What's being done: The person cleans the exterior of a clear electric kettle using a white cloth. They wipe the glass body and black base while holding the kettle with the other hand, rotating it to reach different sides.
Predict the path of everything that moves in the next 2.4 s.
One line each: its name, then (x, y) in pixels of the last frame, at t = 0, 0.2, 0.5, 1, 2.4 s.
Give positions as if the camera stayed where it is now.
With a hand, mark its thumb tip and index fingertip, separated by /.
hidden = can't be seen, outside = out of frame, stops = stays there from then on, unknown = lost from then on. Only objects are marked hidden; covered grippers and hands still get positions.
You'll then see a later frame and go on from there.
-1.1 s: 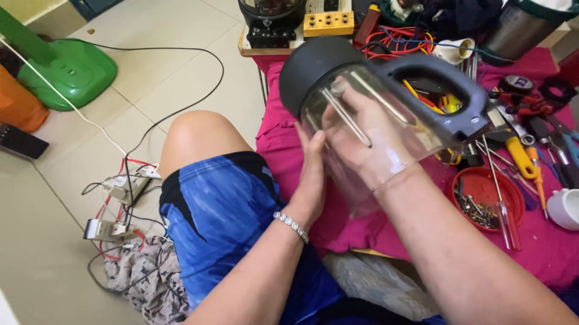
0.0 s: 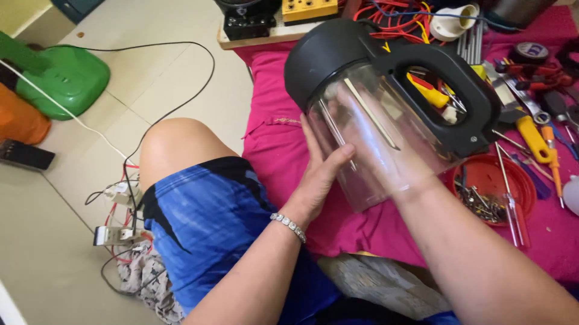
left hand: (356, 138)/(300, 107) (358, 139)/(303, 111) (362, 138)/(307, 107) (365, 142)/(311, 112) (363, 140)/(309, 111)
right hand: (349, 96)/(341, 89) (366, 84)/(348, 83) (365, 85)/(354, 85) (368, 86)/(357, 82) (366, 107)/(376, 82)

